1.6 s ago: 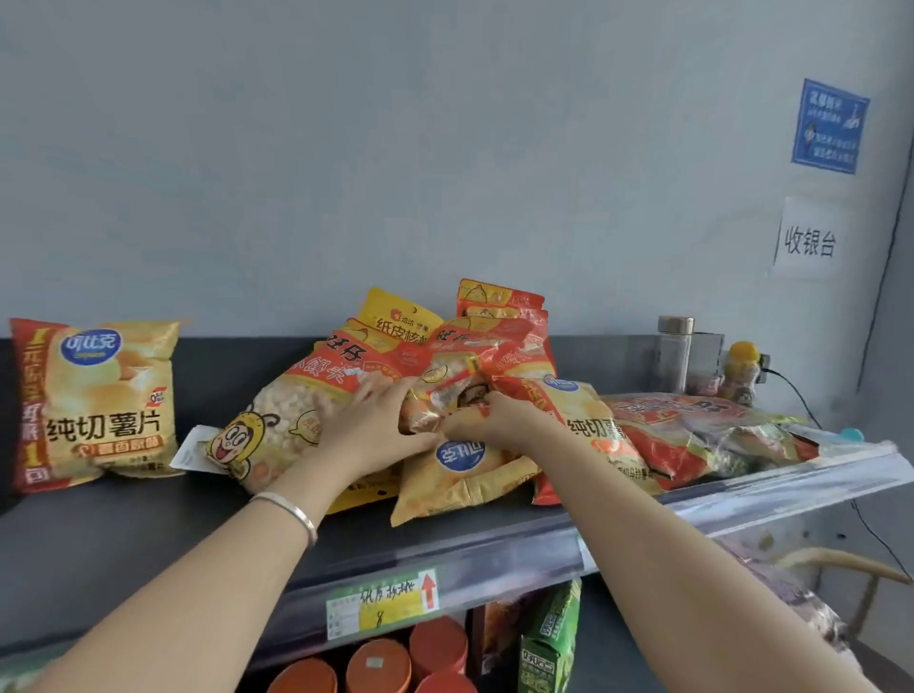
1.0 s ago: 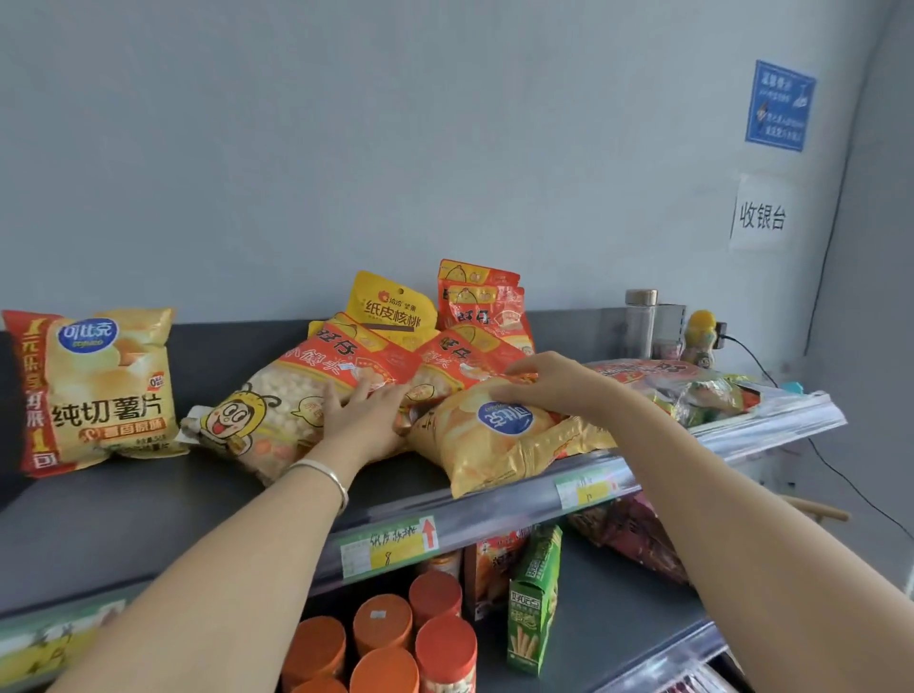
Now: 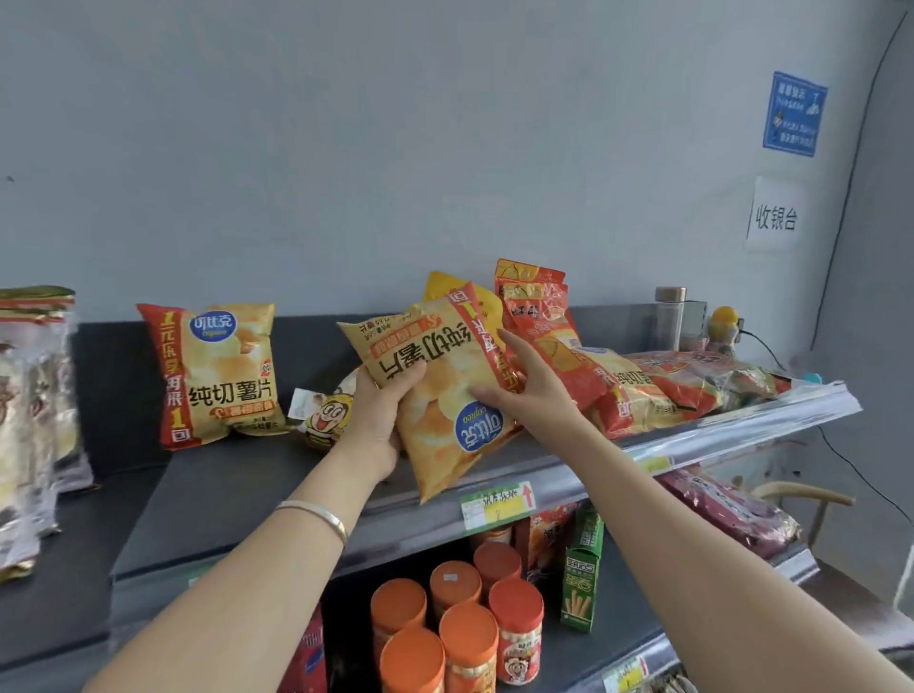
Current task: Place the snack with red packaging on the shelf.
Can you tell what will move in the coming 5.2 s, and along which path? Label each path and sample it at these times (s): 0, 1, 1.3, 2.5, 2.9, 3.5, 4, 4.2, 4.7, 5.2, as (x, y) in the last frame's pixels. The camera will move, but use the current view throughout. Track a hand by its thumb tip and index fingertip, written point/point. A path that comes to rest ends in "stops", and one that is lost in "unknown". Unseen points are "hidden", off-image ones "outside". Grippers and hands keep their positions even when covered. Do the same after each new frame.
yellow potato chip bag: (436, 386) (278, 324) (246, 360) (223, 400) stops
red Wangzai mini bun pouch: (560, 369) (560, 369) (560, 369) (560, 369) (560, 369) (530, 382) (538, 364) stops
left hand: (432, 364)/(415, 352) (142, 327)/(53, 335) (236, 377)/(190, 328) (327, 390)/(329, 349) (482, 392)/(485, 364) (521, 401)/(522, 367) (552, 373)/(557, 343) (555, 421)/(541, 354) (573, 408)/(562, 355) (603, 403)/(568, 396)
right hand: (471, 384)/(493, 330) (305, 326)/(334, 295) (241, 345)/(246, 293) (386, 337)/(394, 314) (513, 371)/(510, 351) (548, 403)/(556, 423) (551, 357)/(548, 357) (552, 351)/(552, 362) (609, 370)/(629, 357) (593, 364)/(624, 358)

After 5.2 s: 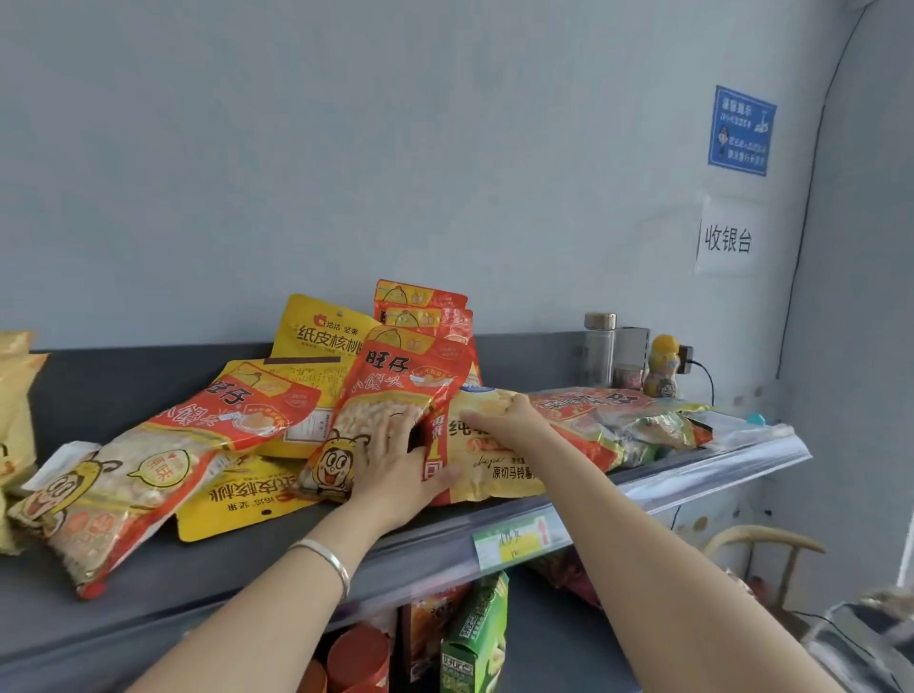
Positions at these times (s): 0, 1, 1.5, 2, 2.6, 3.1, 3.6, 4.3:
yellow potato chip bag: (488, 449) (559, 402) (371, 391) (18, 440) outside outside outside hidden
red Wangzai mini bun pouch: (388, 407) (401, 436) (401, 436) (401, 436) (401, 436) (401, 436) (424, 427) (458, 380)
left hand: (463, 464)/(437, 450) (536, 421)/(523, 409) (268, 373)/(307, 383) outside outside (207, 485)/(225, 445) (414, 457)/(378, 421) (481, 428)/(422, 393)
right hand: (456, 412)/(512, 401) (575, 370)/(607, 344) (331, 359)/(358, 354) outside outside (233, 446)/(247, 409) (429, 415)/(464, 436) (490, 371)/(506, 342)

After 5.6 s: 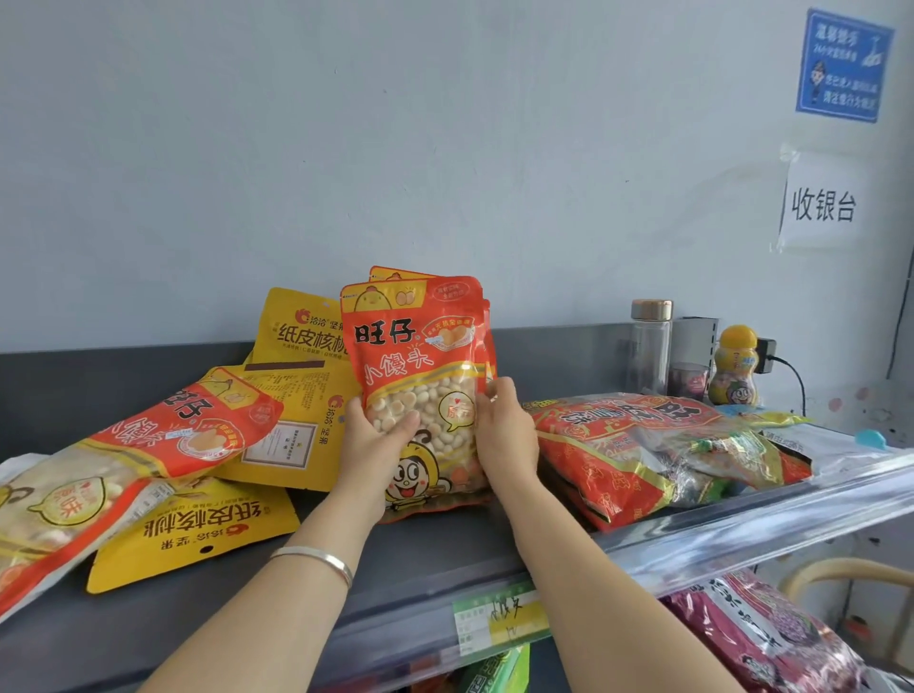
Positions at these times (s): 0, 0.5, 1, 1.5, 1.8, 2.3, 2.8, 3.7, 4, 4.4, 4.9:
red Wangzai mini bun pouch: (418, 393) (415, 393) (455, 398) (458, 411) (487, 430) (487, 430) (487, 430) (487, 430) (487, 430) (487, 430) hidden
red Want Want snow cracker bag: (657, 454) (657, 454) (657, 454) (657, 454) (657, 454) (640, 447) (685, 437) (719, 401) (510, 378) outside hidden
left hand: (417, 405)/(372, 385) (412, 400)/(368, 381) (468, 453)/(417, 362) (469, 443)/(441, 383) (527, 434)/(521, 399) (615, 483)/(633, 429) (613, 416)/(626, 418) (622, 324)/(585, 285) (437, 335)/(389, 288) outside unknown
right hand: (483, 386)/(483, 394) (488, 394)/(483, 399) (503, 402)/(518, 371) (493, 405)/(489, 364) (597, 401)/(594, 373) (678, 440)/(686, 424) (694, 428)/(711, 448) (751, 420)/(762, 416) (578, 374)/(573, 366) outside/(122, 342) unknown

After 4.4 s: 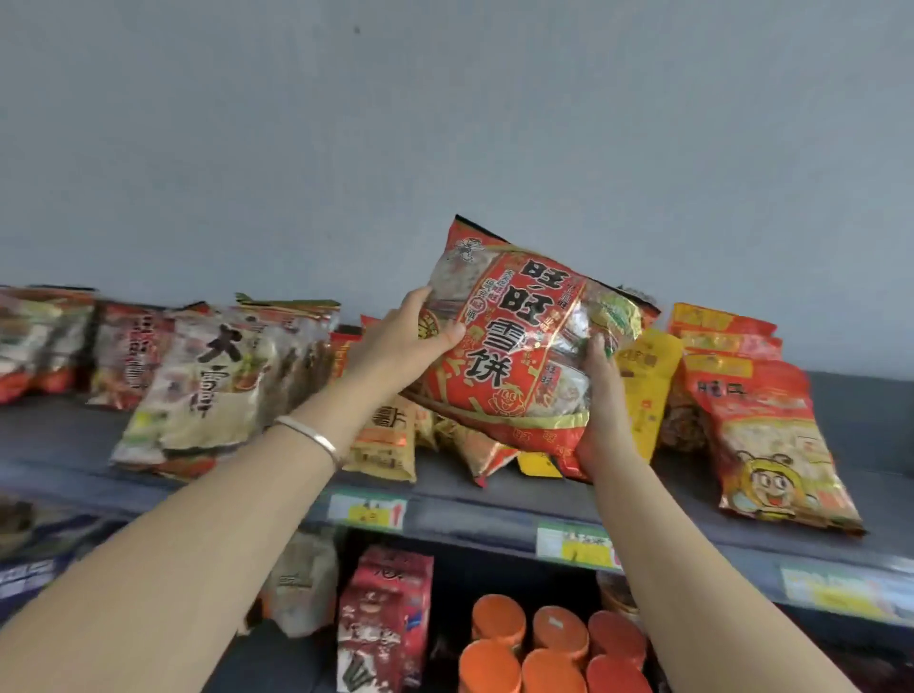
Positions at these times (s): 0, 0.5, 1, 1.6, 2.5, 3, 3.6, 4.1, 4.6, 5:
red Want Want snow cracker bag: (517, 346) (89, 376) outside (77, 366) (111, 371) (105, 369) (111, 315) stops
red Want Want snow cracker bag: hidden outside outside outside outside outside outside outside outside (4, 368)
left hand: (470, 317)/(432, 283) outside outside (38, 348)/(10, 339) (100, 391)/(69, 345) (62, 372)/(62, 349) outside outside outside outside
right hand: (583, 325)/(578, 340) (143, 345)/(180, 337) (12, 342)/(36, 335) (87, 343)/(133, 344) (109, 373)/(168, 345) (89, 363)/(118, 337) outside outside outside (44, 346)/(93, 333)

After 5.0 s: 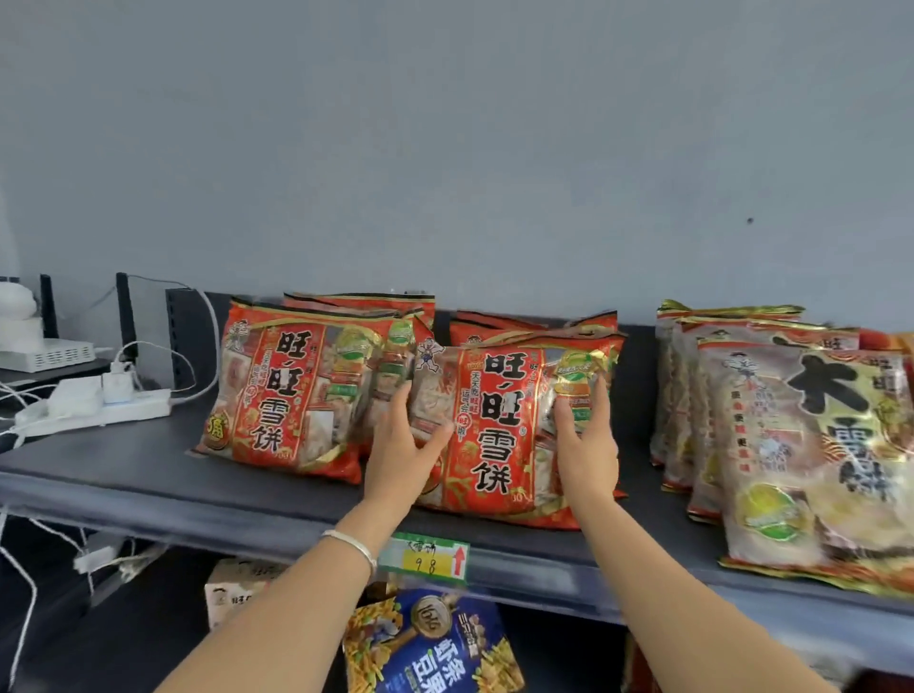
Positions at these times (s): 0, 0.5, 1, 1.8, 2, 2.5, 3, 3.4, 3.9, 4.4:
red Want Want snow cracker bag: (507, 426) (531, 431) (518, 435) (518, 435) (518, 435) (518, 435) (518, 435) hidden hidden hidden
red Want Want snow cracker bag: (293, 393) (293, 393) (293, 393) (367, 412) (370, 412) (353, 392) (353, 392) hidden hidden hidden
left hand: (453, 417)/(409, 377) (493, 448)/(447, 395) (383, 406)/(362, 369) (289, 377)/(243, 358) (286, 378)/(241, 362) (423, 368)/(427, 351) (823, 504)/(815, 485) outside outside outside
right hand: (560, 394)/(599, 371) (576, 413)/(606, 386) (403, 420)/(409, 376) (365, 375)/(414, 346) (365, 377)/(415, 350) (429, 369)/(438, 340) outside/(908, 468) outside outside outside

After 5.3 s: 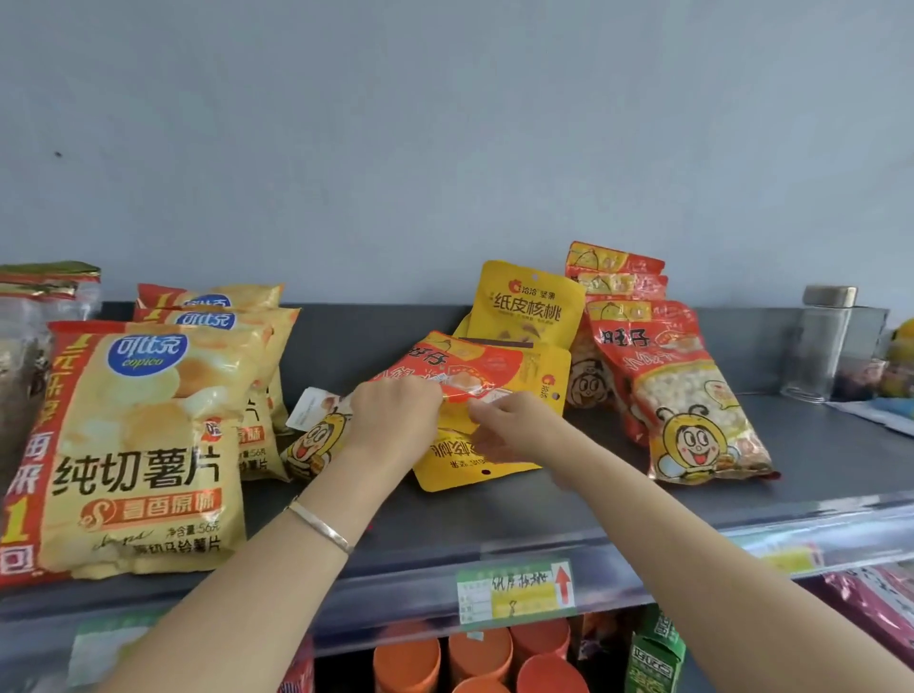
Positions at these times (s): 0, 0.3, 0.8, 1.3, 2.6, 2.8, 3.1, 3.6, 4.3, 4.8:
red Wangzai mini bun pouch: (414, 389) (425, 404) (528, 367) (738, 390) (688, 370) (693, 383) (697, 381) (691, 377) (702, 386) (733, 406)
left hand: (422, 387)/(422, 398) (439, 373)/(438, 394) (534, 340)/(494, 321) (749, 365)/(680, 339) (718, 407)/(635, 353) (712, 408)/(641, 349) (698, 406)/(675, 342) (730, 451)/(681, 356) (757, 453)/(718, 378) (579, 403)/(571, 390)
right hand: (466, 400)/(473, 435) (443, 379)/(433, 402) (568, 323)/(558, 329) (775, 348)/(790, 343) (727, 364)/(729, 353) (734, 372)/(729, 359) (753, 373)/(730, 370) (738, 389)/(721, 409) (762, 376)/(754, 371) (615, 388)/(600, 374)

